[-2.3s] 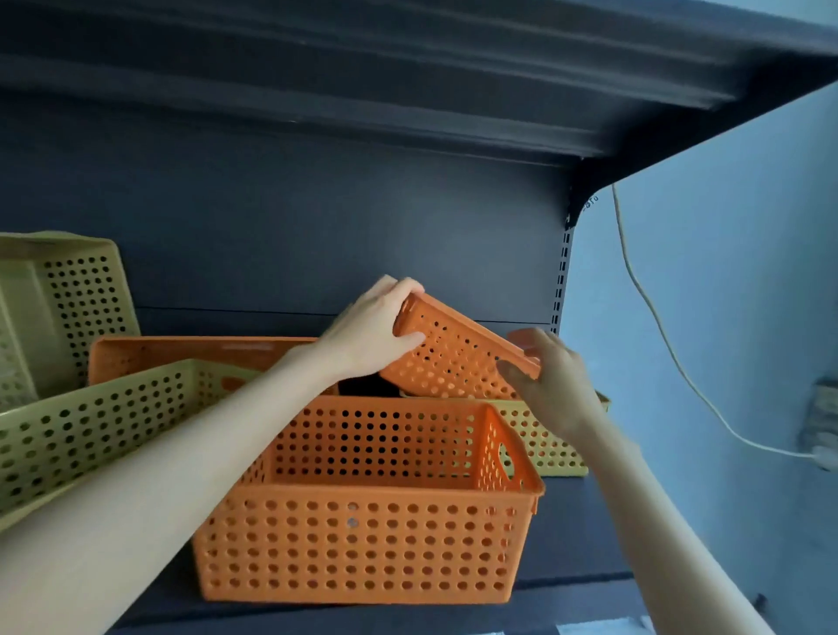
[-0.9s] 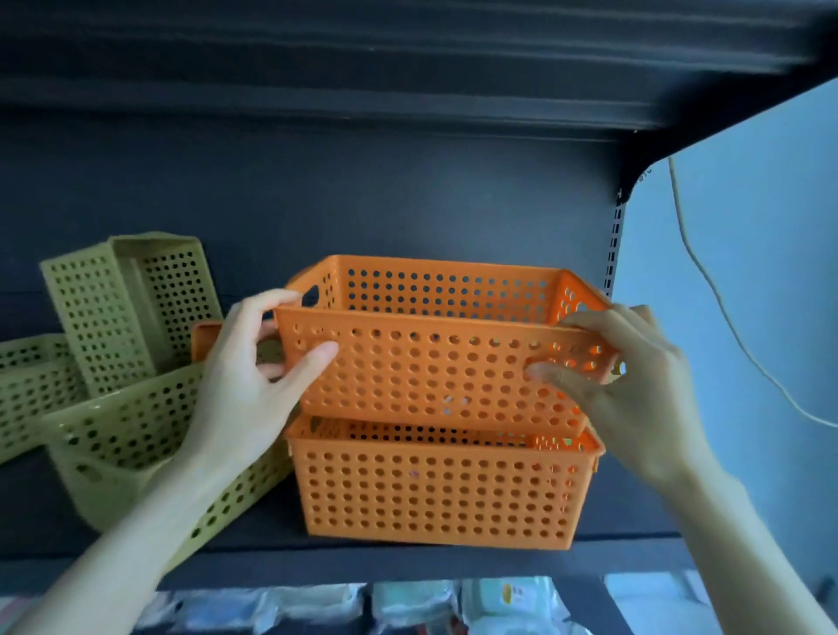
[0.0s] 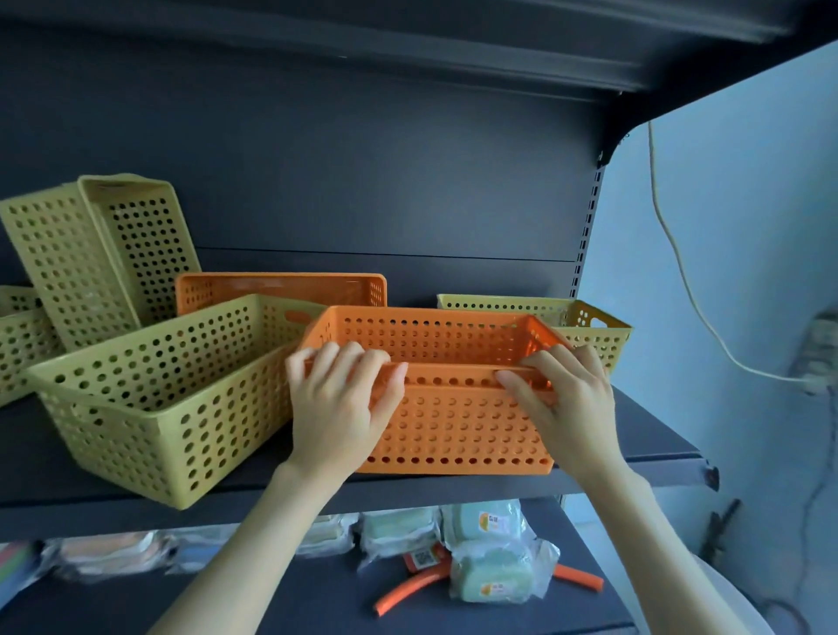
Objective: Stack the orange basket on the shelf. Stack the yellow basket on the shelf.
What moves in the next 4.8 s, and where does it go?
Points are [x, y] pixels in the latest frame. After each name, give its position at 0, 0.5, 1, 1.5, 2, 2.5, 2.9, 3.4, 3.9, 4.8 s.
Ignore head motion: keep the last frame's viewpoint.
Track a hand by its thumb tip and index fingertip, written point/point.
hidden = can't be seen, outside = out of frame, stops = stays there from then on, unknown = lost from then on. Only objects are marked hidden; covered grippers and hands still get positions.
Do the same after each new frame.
orange perforated basket: [429, 351] [507, 340] stops
yellow perforated basket: [557, 321] [557, 321] [619, 325] [665, 330] [691, 346] outside outside [364, 482] outside outside
yellow perforated basket: [177, 393] [177, 393] [177, 393] [177, 393] [177, 393] [177, 393] [177, 393] [177, 393] [177, 393] [38, 469]
left hand: [397, 355]/[380, 365] [499, 308]/[493, 316] [693, 325]/[678, 326] [647, 338]/[605, 342] [700, 364]/[608, 321] [819, 373]/[710, 304] outside/[793, 391] outside outside outside
right hand: [504, 366]/[518, 371] [600, 323]/[595, 328] [623, 336]/[615, 321] [672, 344]/[673, 333] [705, 354]/[678, 326] outside outside [439, 542]/[568, 290] outside/[156, 192] outside/[29, 249]

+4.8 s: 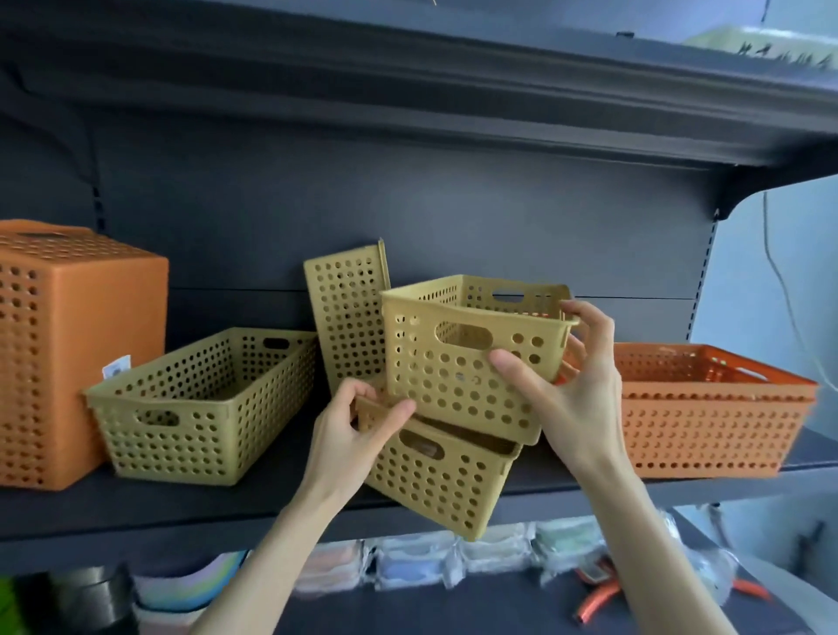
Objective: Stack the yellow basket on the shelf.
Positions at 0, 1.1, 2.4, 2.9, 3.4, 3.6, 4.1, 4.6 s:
yellow perforated basket: [474, 356] [397, 392] [389, 392] stops
yellow perforated basket: [439, 469] [408, 470] [389, 453] stops
yellow perforated basket: [350, 314] [350, 314] [350, 314] [355, 300] [338, 286] [323, 255] [387, 294] [405, 304]
left hand: [418, 407]/[388, 408] [378, 445]/[316, 402] [342, 297]/[346, 287] [373, 283]/[387, 230] [334, 249]/[328, 199] [298, 219]/[271, 161] [341, 262]/[299, 223] [366, 319]/[328, 292]
right hand: [493, 358]/[556, 304] [448, 426]/[458, 377] [414, 302]/[416, 290] [378, 312]/[382, 306] [360, 286]/[363, 287] [362, 276]/[369, 278] [445, 269]/[445, 250] [469, 306]/[468, 287]

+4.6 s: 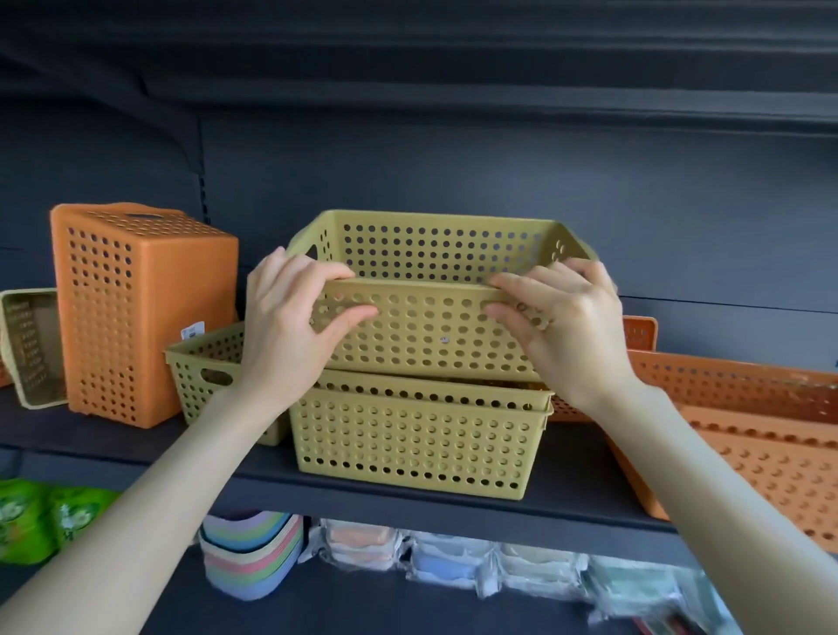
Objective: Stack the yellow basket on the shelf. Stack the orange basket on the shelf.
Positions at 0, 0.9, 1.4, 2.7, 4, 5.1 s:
yellow perforated basket: [439, 295] [418, 348] [414, 347] [359, 339] stops
orange perforated basket: [144, 312] [144, 312] [144, 312] [109, 309] outside outside
left hand: [377, 305]/[346, 275] [369, 347]/[354, 358] [349, 355]/[354, 344] [76, 320]/[82, 322] outside outside
right hand: [491, 299]/[494, 278] [460, 360]/[477, 381] [452, 366]/[462, 353] [116, 316]/[164, 264] outside outside

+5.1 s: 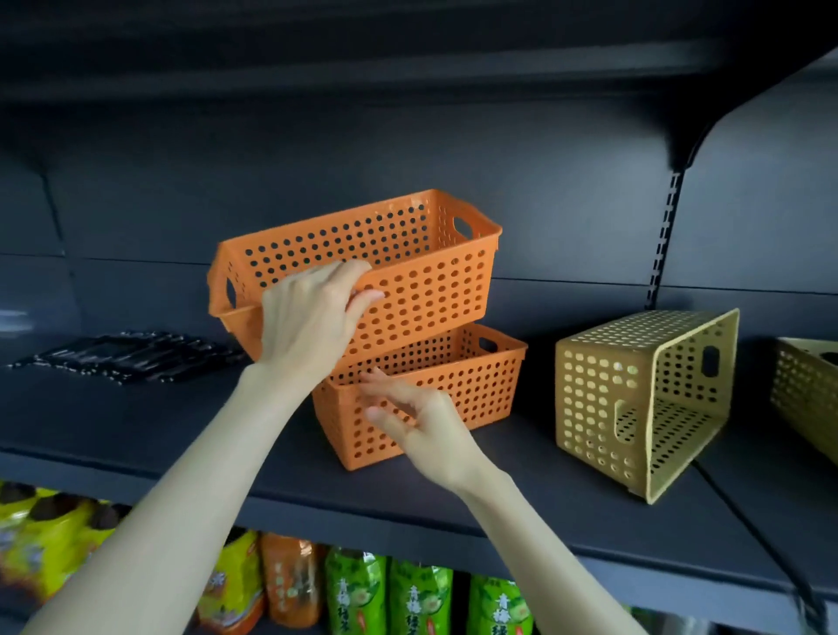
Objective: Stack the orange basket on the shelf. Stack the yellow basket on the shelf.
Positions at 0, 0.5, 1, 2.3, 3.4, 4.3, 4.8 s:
orange perforated basket: [367, 281] [394, 277] [380, 309] [370, 342] [733, 365] stops
orange perforated basket: [426, 393] [402, 399] [406, 411] [414, 415] [425, 398] stops
yellow perforated basket: [644, 399] [644, 399] [644, 399] [644, 399] [676, 379] outside outside
left hand: [383, 288]/[364, 267] [419, 294]/[410, 271] [409, 331]/[400, 324] [393, 356]/[404, 347] [683, 373]/[642, 349] outside outside
right hand: [369, 407]/[355, 383] [458, 346]/[499, 302] [475, 342]/[505, 303] [479, 361]/[500, 342] [786, 384]/[731, 385] outside outside

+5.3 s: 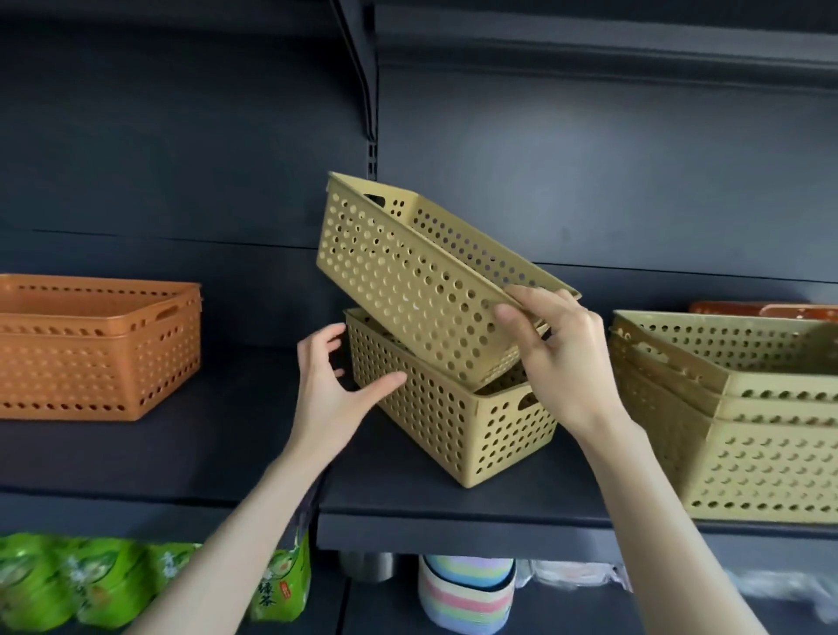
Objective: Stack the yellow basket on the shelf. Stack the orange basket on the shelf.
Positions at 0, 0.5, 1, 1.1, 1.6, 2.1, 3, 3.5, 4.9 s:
yellow perforated basket: [746, 408] [746, 408] [746, 408] [746, 408] [746, 408] [746, 408] [746, 408] [610, 394] [479, 349]
yellow perforated basket: [746, 469] [746, 469] [746, 469] [746, 469] [746, 469] [746, 469] [746, 469] [628, 455] [486, 398]
yellow perforated basket: [740, 354] [740, 354] [740, 354] [740, 354] [740, 354] [740, 354] [740, 354] [666, 374] [474, 330]
yellow perforated basket: [452, 412] [447, 402] [445, 406] [441, 404] [431, 375] [525, 276] [768, 338] [603, 346] [467, 310]
yellow perforated basket: [439, 279] [458, 295] [446, 316] [446, 319] [432, 304] [509, 167] [742, 268] [586, 307] [460, 277]
left hand: [407, 375]/[355, 320] [408, 355]/[336, 306] [405, 377]/[331, 327] [405, 377]/[326, 319] [387, 360]/[314, 296] [511, 270]/[409, 223] outside/[744, 299] [684, 366]/[569, 336] outside
right hand: [501, 302]/[492, 292] [526, 318]/[515, 307] [566, 317]/[550, 307] [559, 322]/[544, 305] [520, 375]/[575, 298] [733, 281]/outside outside [833, 399]/outside outside

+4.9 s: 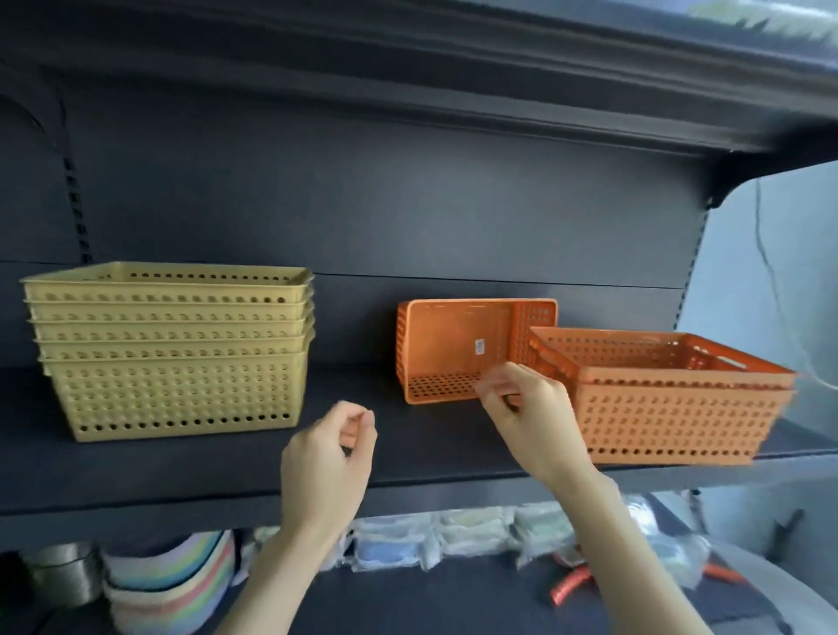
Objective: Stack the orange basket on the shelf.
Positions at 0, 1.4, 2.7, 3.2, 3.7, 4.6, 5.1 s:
orange perforated basket: [655, 360] [521, 360] [456, 358] [437, 320] [434, 328] [346, 357] hidden
orange perforated basket: [661, 426] [526, 431] hidden [435, 346] [434, 360] [349, 398] hidden
orange perforated basket: [471, 347] [471, 347] hidden [483, 363] [478, 377] [373, 512] hidden
left hand: [366, 416]/[370, 425] [595, 378]/[531, 364] [421, 344]/[396, 331] [389, 315]/[398, 315] [429, 354]/[387, 323] [255, 501]/[165, 427] unknown
right hand: [480, 383]/[475, 384] [705, 363]/[703, 369] [546, 339]/[553, 341] [556, 332]/[545, 317] [519, 370]/[541, 333] [475, 457]/[491, 391] unknown

